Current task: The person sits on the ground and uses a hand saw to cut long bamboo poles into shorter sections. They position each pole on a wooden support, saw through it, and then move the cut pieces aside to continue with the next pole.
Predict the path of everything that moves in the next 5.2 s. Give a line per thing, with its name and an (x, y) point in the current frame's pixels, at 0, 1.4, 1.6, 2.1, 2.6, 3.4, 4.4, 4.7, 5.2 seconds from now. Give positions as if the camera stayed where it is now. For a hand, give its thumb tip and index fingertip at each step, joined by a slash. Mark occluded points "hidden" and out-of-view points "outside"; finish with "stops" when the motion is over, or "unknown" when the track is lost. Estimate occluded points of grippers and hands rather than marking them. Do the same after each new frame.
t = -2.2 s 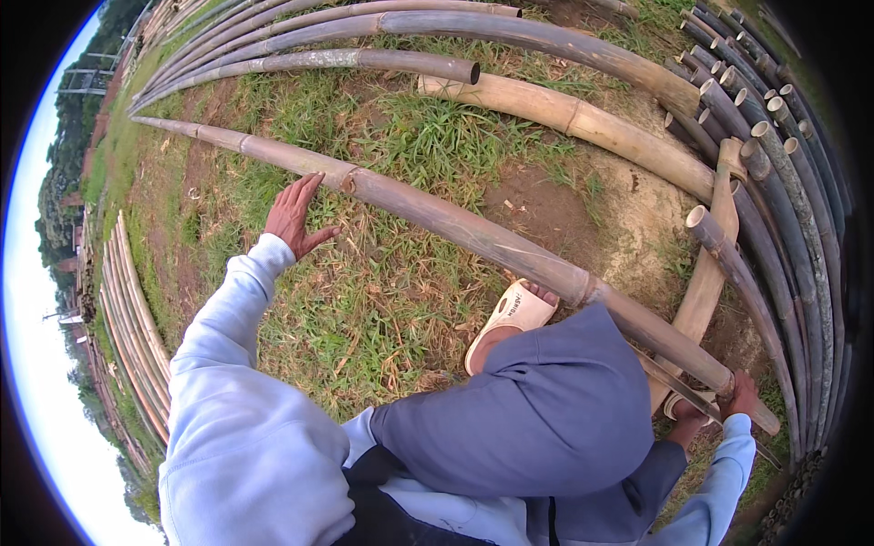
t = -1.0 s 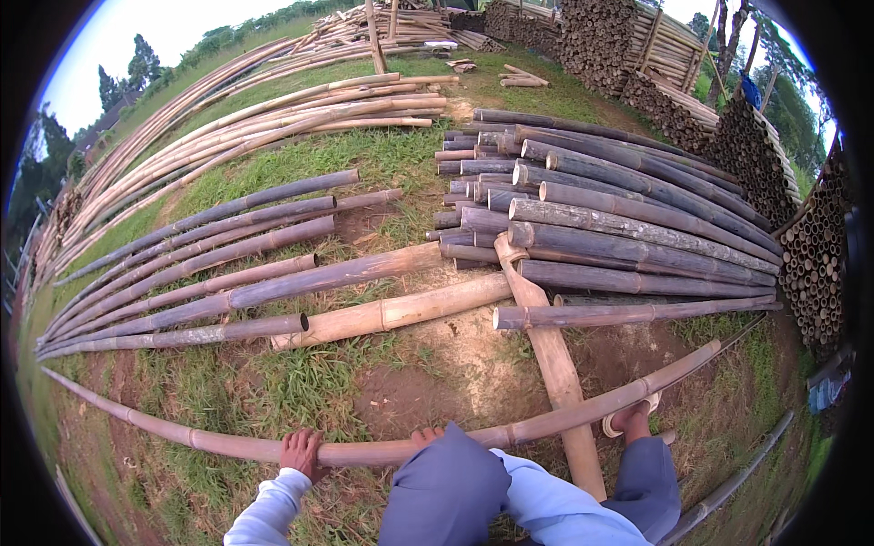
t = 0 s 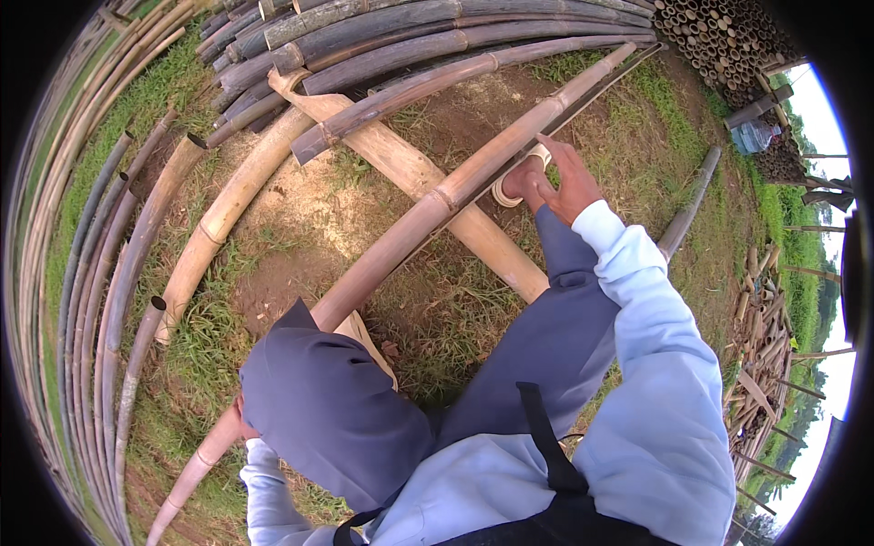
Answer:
long pinkish-brown bamboo pole: (366, 273) (340, 168) (358, 176) (326, 212) (336, 275) stops
thin bamboo measuring strip: (546, 136) (546, 136) (546, 136) (546, 136) (546, 136) (514, 167) (548, 147) (550, 128) (548, 131)
left hand: (273, 403)/(241, 377) (347, 225)/(338, 179) (358, 234)/(357, 182) (262, 266)/(248, 236) (254, 420)/(234, 420) (341, 337)/(329, 309) (379, 310)/(373, 295) (383, 301)/(376, 295) (374, 308)/(364, 317)
right hand: (542, 182)/(544, 132) (594, 236)/(631, 212) (600, 236)/(633, 223) (598, 245)/(620, 227) (454, 256)/(441, 233) (429, 227)/(433, 220) (471, 187)/(483, 186) (471, 177)/(492, 174) (464, 186)/(487, 181)

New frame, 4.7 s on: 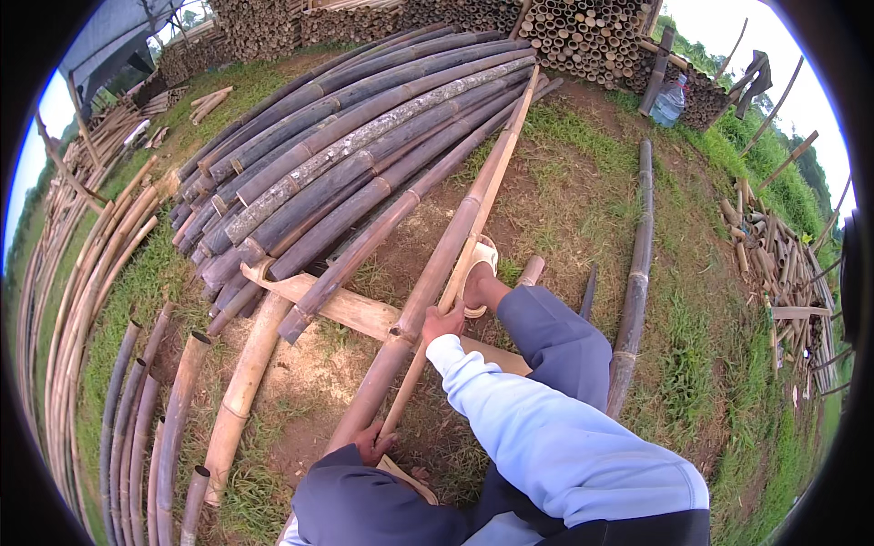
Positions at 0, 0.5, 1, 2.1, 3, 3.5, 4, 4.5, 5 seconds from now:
long pinkish-brown bamboo pole: (361, 409) (361, 409) (361, 409) (363, 446) (371, 436) (356, 440) (349, 437) (335, 431) (326, 422)
thin bamboo measuring strip: (474, 239) (468, 244) (468, 242) (412, 298) (418, 291) (445, 262) (486, 260) (482, 248) (482, 248)
left hand: (395, 435)/(389, 432) (388, 443)/(383, 453) (380, 453)/(377, 463) (343, 459)/(328, 449) (347, 454)/(333, 449) (342, 455)/(327, 448) (339, 454)/(324, 448) (331, 450)/(317, 446) (326, 453)/(314, 446)
right hand: (432, 308)/(450, 297) (428, 318)/(447, 305) (420, 330)/(443, 316) (399, 328)/(438, 304) (403, 329)/(437, 310) (396, 336)/(431, 313) (457, 305)/(470, 289) (579, 244)/(579, 243) (503, 294)/(508, 295)

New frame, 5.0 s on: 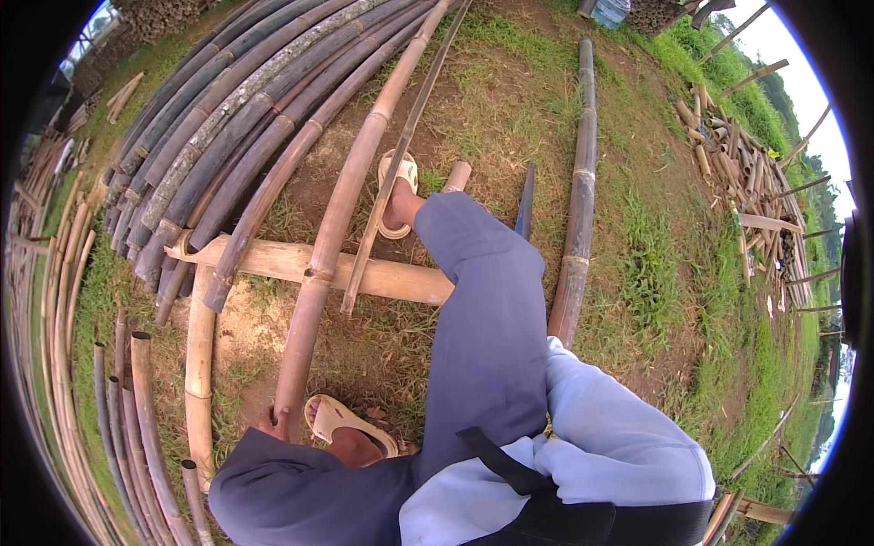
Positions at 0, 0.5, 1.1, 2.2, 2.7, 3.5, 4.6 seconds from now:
hand saw with orange handle: (523, 221) (541, 232) (278, 391) (290, 440) (294, 443) (291, 447) (284, 437)
left hand: (284, 413)/(274, 407) (291, 406)/(280, 407) (298, 404)/(292, 409) (296, 401)/(295, 411) (306, 405)/(295, 410) (311, 409)/(295, 411) (296, 424)/(274, 417)
right hand: (428, 209)/(434, 209) (533, 238)/(536, 238) (426, 387)/(417, 374) (380, 438)/(380, 431) (382, 443)/(377, 434) (383, 449)/(375, 440) (368, 436)/(358, 428)

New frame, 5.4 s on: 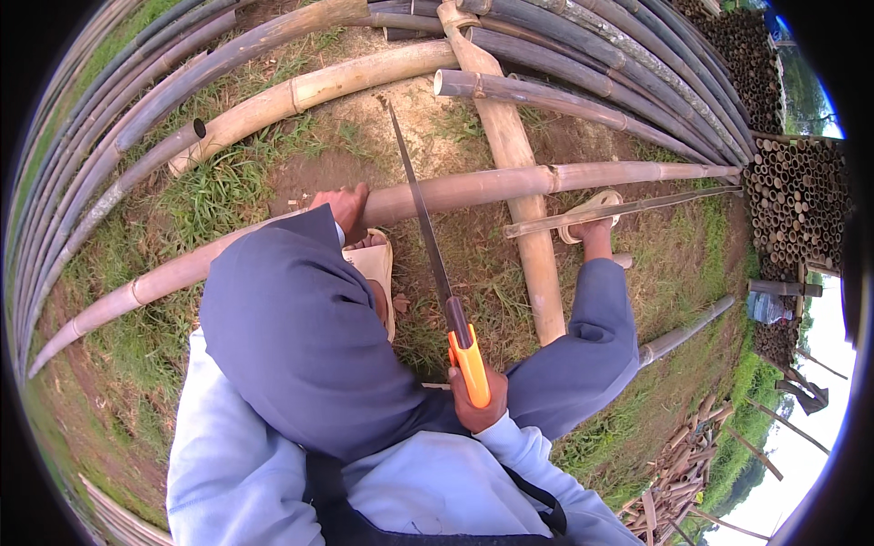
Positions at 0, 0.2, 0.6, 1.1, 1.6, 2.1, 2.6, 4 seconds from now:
hand saw with orange handle: (442, 280) (427, 207) (431, 234) (426, 207) (420, 217) (421, 258) (444, 278) (434, 234)
right hand: (447, 358)/(453, 349) (437, 304)/(441, 300) (440, 320)/(445, 316) (439, 300)/(444, 302) (431, 299)/(438, 302) (427, 339)/(433, 333) (454, 367)/(458, 352) (448, 322)/(451, 316)

